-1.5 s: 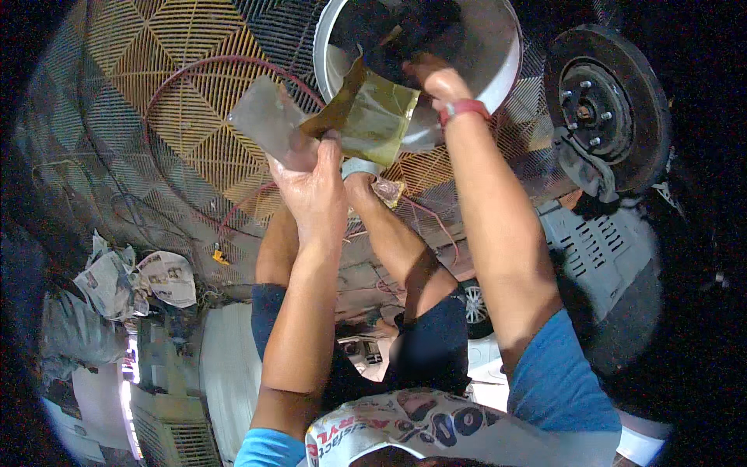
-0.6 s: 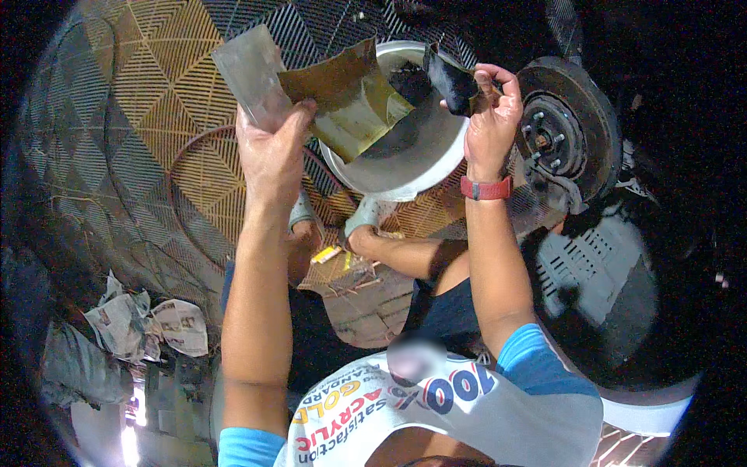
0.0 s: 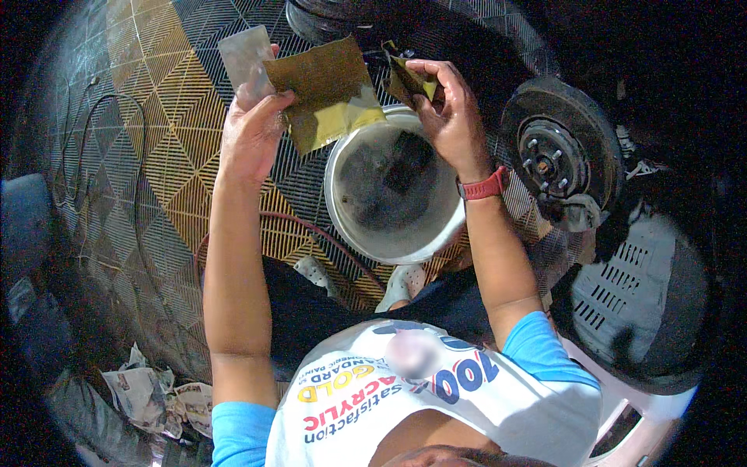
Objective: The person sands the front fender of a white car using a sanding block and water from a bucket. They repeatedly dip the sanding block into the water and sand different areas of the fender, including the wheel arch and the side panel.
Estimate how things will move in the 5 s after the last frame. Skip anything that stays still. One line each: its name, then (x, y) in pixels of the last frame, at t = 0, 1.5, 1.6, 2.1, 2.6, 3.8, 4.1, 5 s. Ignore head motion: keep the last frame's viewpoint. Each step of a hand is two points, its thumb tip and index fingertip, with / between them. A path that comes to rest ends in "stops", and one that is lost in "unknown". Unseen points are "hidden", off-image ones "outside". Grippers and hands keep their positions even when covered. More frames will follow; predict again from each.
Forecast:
grey rectangular sanding block: (249, 64) (326, 52) (329, 51) (281, 43) (316, 44) (362, 68) (364, 70) hidden
olive creased sandpaper sheet: (326, 93) (389, 100) (392, 100) (346, 65) (378, 95) (415, 121) (416, 120) (312, 90)
olive and black sandpaper sheet: (409, 76) (442, 96) (445, 89) (428, 90) (440, 130) (459, 95) (457, 93) hidden
left hand: (288, 93)/(275, 50) (350, 92)/(355, 46) (354, 93)/(360, 46) (306, 75)/(315, 34) (341, 85)/(346, 41) (379, 100)/(385, 79) (379, 89)/(388, 77) (299, 55)/(291, 43)
right hand: (423, 101)/(413, 64) (444, 96)/(423, 67) (448, 87)/(427, 66) (486, 64)/(445, 48) (448, 115)/(474, 75) (445, 113)/(448, 89) (443, 110)/(450, 85) (357, 188)/(359, 173)

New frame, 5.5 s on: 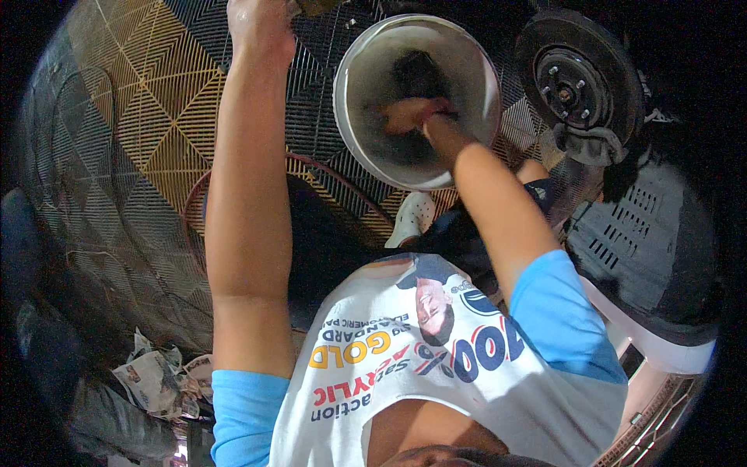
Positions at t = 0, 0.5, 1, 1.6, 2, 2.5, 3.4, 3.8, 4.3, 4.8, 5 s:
black wet sandpaper sheet: hidden (461, 106) (442, 120) hidden hidden hidden hidden hidden hidden hidden hidden
bunch of black and yellow sandpaper pieces: hidden hidden hidden hidden (414, 118) (478, 113) (490, 107) (426, 108) hidden hidden hidden
right hand: (382, 130)/(387, 115) (456, 96)/(448, 72) (463, 94)/(471, 63) (368, 129)/(372, 115) (420, 124)/(413, 98) (484, 105)/(470, 86) (507, 78)/(477, 80) (485, 85)/(468, 75) (396, 147)/(397, 133) (397, 126)/(403, 118) (404, 134)/(396, 129)

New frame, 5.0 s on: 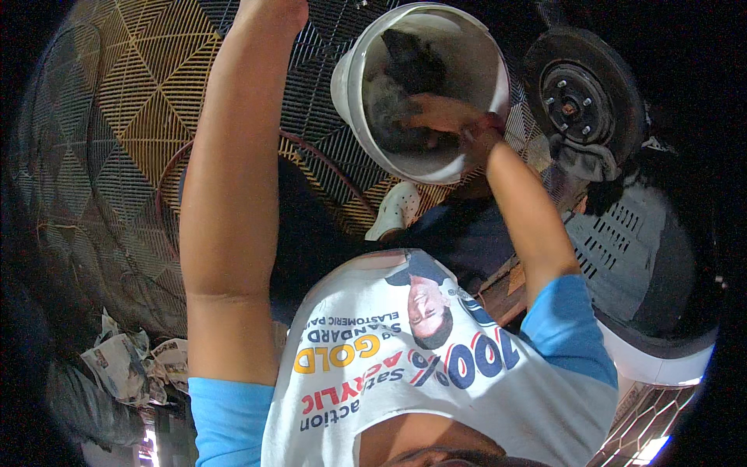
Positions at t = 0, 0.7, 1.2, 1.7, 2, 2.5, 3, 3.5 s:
bunch of black and yellow sandpaper pieces: hidden (477, 90) (468, 91) (438, 68) hidden hidden hidden hidden
curled olive sandpaper piece: hidden hidden hidden hidden hidden (446, 104) (490, 99) (521, 91)
right hand: (402, 124)/(393, 118) (491, 86)/(476, 77) (477, 86)/(468, 68) (461, 103)/(476, 58) (443, 127)/(447, 107) (442, 114)/(448, 95) (482, 113)/(496, 93) (515, 91)/(522, 68)

